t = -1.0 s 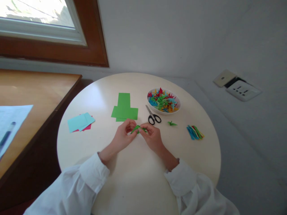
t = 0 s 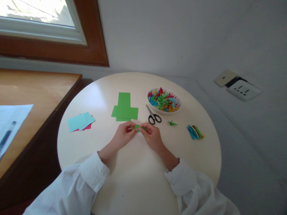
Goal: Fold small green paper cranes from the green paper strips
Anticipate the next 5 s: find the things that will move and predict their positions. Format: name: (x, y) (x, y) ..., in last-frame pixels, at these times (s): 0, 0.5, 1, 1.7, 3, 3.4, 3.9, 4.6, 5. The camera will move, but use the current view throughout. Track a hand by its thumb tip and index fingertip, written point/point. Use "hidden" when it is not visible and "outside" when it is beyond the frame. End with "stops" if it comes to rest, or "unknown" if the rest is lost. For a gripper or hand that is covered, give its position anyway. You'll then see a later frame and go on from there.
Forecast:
left hand: (139, 129)/(138, 130) (139, 128)/(136, 131) (137, 127)/(135, 130) (135, 124)/(133, 129) (136, 124)/(133, 129) (139, 126)/(135, 132) (139, 126)/(134, 134) (141, 128)/(136, 136) (140, 126)/(135, 133)
right hand: (139, 129)/(138, 128) (139, 128)/(140, 127) (139, 128)/(140, 130) (138, 127)/(140, 128) (140, 126)/(141, 134) (141, 125)/(142, 133) (141, 125)/(142, 133) (139, 127)/(142, 134) (143, 124)/(145, 132)

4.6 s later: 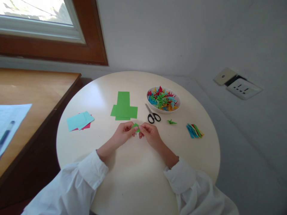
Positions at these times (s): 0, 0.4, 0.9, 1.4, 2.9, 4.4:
folded green origami paper: (137, 127) (139, 124) (140, 124) (140, 124) (141, 125) (143, 126)
left hand: (140, 127)/(135, 135) (139, 125)/(134, 132) (138, 124)/(134, 132) (140, 128)/(136, 123) (136, 124)/(135, 126) (138, 127)/(137, 128)
right hand: (138, 126)/(141, 133) (142, 123)/(144, 131) (143, 122)/(145, 131) (144, 122)/(147, 131) (139, 127)/(143, 121) (140, 125)/(141, 126)

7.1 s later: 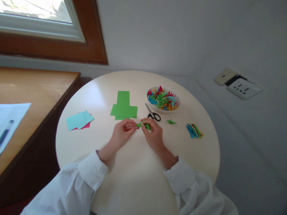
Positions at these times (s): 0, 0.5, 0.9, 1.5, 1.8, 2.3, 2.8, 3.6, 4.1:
folded green origami paper: (143, 126) (143, 126) (143, 127) (144, 127) (143, 126) (143, 126) (138, 124) (135, 126) (131, 126)
right hand: (143, 124)/(142, 125) (141, 126)/(140, 127) (140, 125)/(140, 127) (140, 126)/(139, 127) (140, 126)/(140, 126) (139, 126)/(140, 124) (140, 125)/(138, 125) (141, 127)/(138, 126) (139, 128)/(136, 126)

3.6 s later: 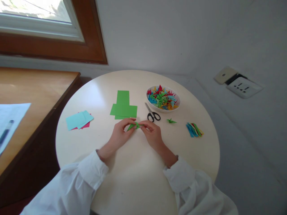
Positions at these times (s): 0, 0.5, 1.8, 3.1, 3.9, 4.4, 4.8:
folded green origami paper: (135, 125) (131, 126) (131, 127) (135, 127) (137, 132) stops
left hand: (136, 127)/(137, 124) (136, 126)/(136, 125) (136, 126)/(136, 126) (134, 127)/(136, 129) (137, 128)/(136, 131) stops

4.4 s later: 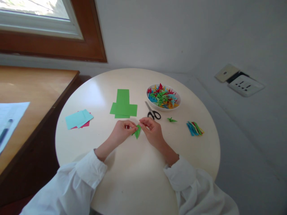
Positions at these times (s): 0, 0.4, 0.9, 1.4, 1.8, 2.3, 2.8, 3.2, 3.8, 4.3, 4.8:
left hand: (139, 128)/(136, 132) (138, 128)/(136, 132) (140, 129)/(135, 131) (141, 130)/(133, 130) (140, 130)/(133, 129) (141, 132)/(134, 129) (140, 132)/(134, 129) (140, 132)/(135, 129) (139, 133)/(139, 133) stops

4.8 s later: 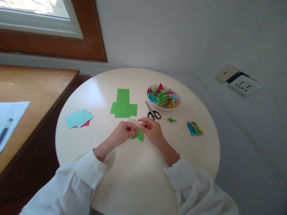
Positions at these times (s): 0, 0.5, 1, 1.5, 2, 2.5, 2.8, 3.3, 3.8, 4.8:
folded green origami paper: (139, 134) (139, 132) (137, 126) (139, 124) (136, 123) (138, 121) (138, 122) (139, 126) (142, 128) (141, 126)
left hand: (138, 134)/(139, 134) (139, 130)/(136, 134) (139, 124)/(130, 129) (137, 121)/(133, 128) (135, 120)/(136, 120) (134, 120)/(133, 120) (133, 122)/(134, 120) (137, 128)/(137, 127) (138, 128)/(138, 128) (138, 124)/(136, 127)
right hand: (138, 127)/(137, 122) (139, 125)/(138, 121) (140, 124)/(138, 121) (135, 129)/(137, 115) (138, 125)/(140, 121) (142, 123)/(142, 120) (142, 124)/(142, 116) (139, 127)/(137, 125) (139, 129)/(141, 130) (140, 125)/(139, 125)

